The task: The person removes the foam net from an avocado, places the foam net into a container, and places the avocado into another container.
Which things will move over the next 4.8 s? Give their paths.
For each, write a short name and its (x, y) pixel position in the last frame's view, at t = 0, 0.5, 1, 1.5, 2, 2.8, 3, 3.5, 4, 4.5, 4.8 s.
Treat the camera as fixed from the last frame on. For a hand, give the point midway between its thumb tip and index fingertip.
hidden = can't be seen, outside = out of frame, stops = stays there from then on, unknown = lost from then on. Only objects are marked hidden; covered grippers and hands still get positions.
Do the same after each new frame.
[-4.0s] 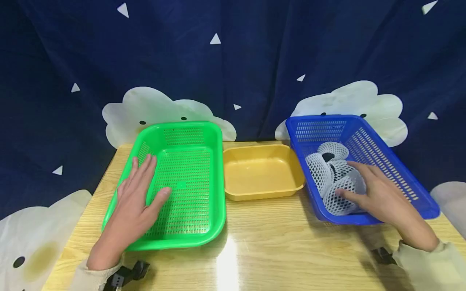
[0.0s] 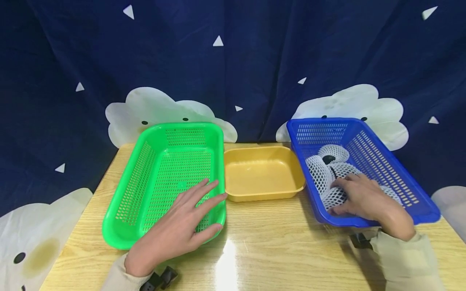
dark green avocado: (338, 198) (340, 196) (342, 194) (346, 190) (348, 183) (335, 184) (329, 186) (323, 190) (316, 197) (306, 207) (301, 210)
white foam net: (335, 199) (336, 197) (338, 195) (341, 191) (343, 184) (329, 185) (323, 187) (317, 190) (309, 197) (299, 207) (295, 210)
left hand: (227, 211) (227, 211) (227, 215) (229, 219) (230, 220) (236, 224) (237, 224) (239, 223) (243, 223) (248, 228) (252, 230)
right hand: (331, 199) (333, 198) (335, 192) (337, 187) (339, 180) (326, 181) (320, 183) (314, 187) (305, 194) (293, 204) (289, 206)

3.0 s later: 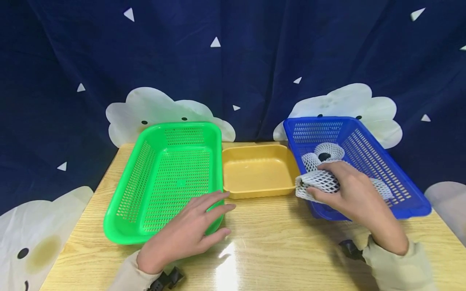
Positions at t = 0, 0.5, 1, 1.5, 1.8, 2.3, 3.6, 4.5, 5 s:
dark green avocado: (323, 182) (318, 186) (310, 192) (300, 201) (296, 204) (285, 213) (264, 231) stops
white foam net: (317, 183) (312, 186) (304, 192) (294, 201) (290, 204) (280, 214) (260, 231) stops
left hand: (234, 219) (237, 218) (240, 218) (246, 223) (249, 224) (254, 226) (257, 232) (259, 231) (253, 231)
right hand: (314, 179) (309, 183) (300, 189) (288, 198) (284, 201) (273, 213) (255, 229) (256, 236) (261, 234)

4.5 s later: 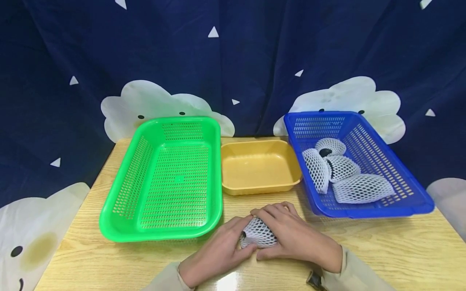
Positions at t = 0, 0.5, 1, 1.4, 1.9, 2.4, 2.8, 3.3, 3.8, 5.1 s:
left hand: (258, 229) (252, 228) (252, 225) (249, 231) (251, 235) (256, 230) (257, 230) (258, 231) stops
right hand: (255, 233) (260, 232) stops

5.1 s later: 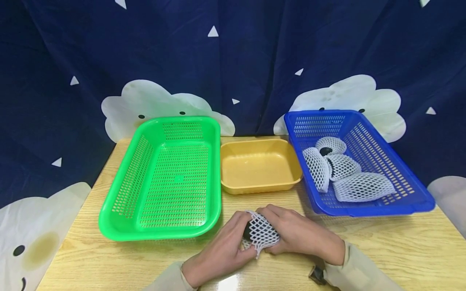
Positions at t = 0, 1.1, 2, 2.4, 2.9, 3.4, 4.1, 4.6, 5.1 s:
dark green avocado: (261, 232) (258, 235) (255, 237) (254, 237) (253, 239) (252, 240) stops
right hand: (263, 230) (255, 237) (253, 239) (252, 237) (254, 237) (256, 233) (258, 232) stops

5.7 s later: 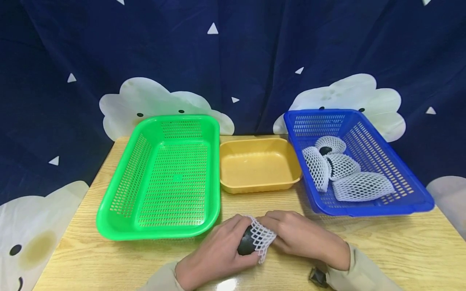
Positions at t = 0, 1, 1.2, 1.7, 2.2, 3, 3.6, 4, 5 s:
dark green avocado: (248, 240) (248, 242) (247, 242) (246, 241) (241, 237) (226, 222) (212, 208) (206, 202) (197, 200)
white foam net: (263, 237) (266, 231) (266, 230) (267, 226) (266, 224) (260, 225) (258, 225) (259, 225) (264, 203)
left hand: (259, 239) (261, 240) (260, 239) (260, 239) (255, 236) (240, 219) (225, 205) (218, 198) (207, 195)
right hand: (260, 229) (263, 224) (264, 224) (266, 220) (267, 219) (267, 219) (267, 220) (269, 219) (274, 199)

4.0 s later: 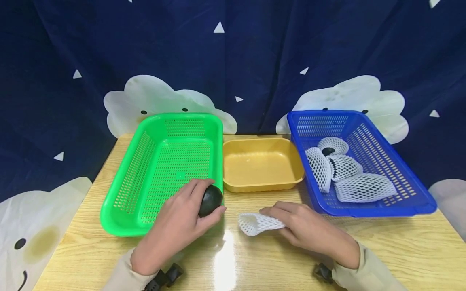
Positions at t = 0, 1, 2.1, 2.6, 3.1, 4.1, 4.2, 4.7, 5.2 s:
dark green avocado: (209, 200) (200, 198) (199, 198) (200, 202) (198, 205) (198, 208) (197, 208) (194, 209) (192, 199)
white foam net: (261, 224) (267, 202) (268, 168) (264, 163) (263, 165) (261, 172) (263, 171) (270, 170) (270, 170)
left hand: (221, 196) (210, 194) (208, 196) (209, 202) (208, 207) (207, 207) (208, 206) (206, 202) (205, 192)
right hand: (271, 218) (276, 199) (278, 168) (272, 166) (270, 168) (270, 165) (271, 164) (281, 162) (296, 163)

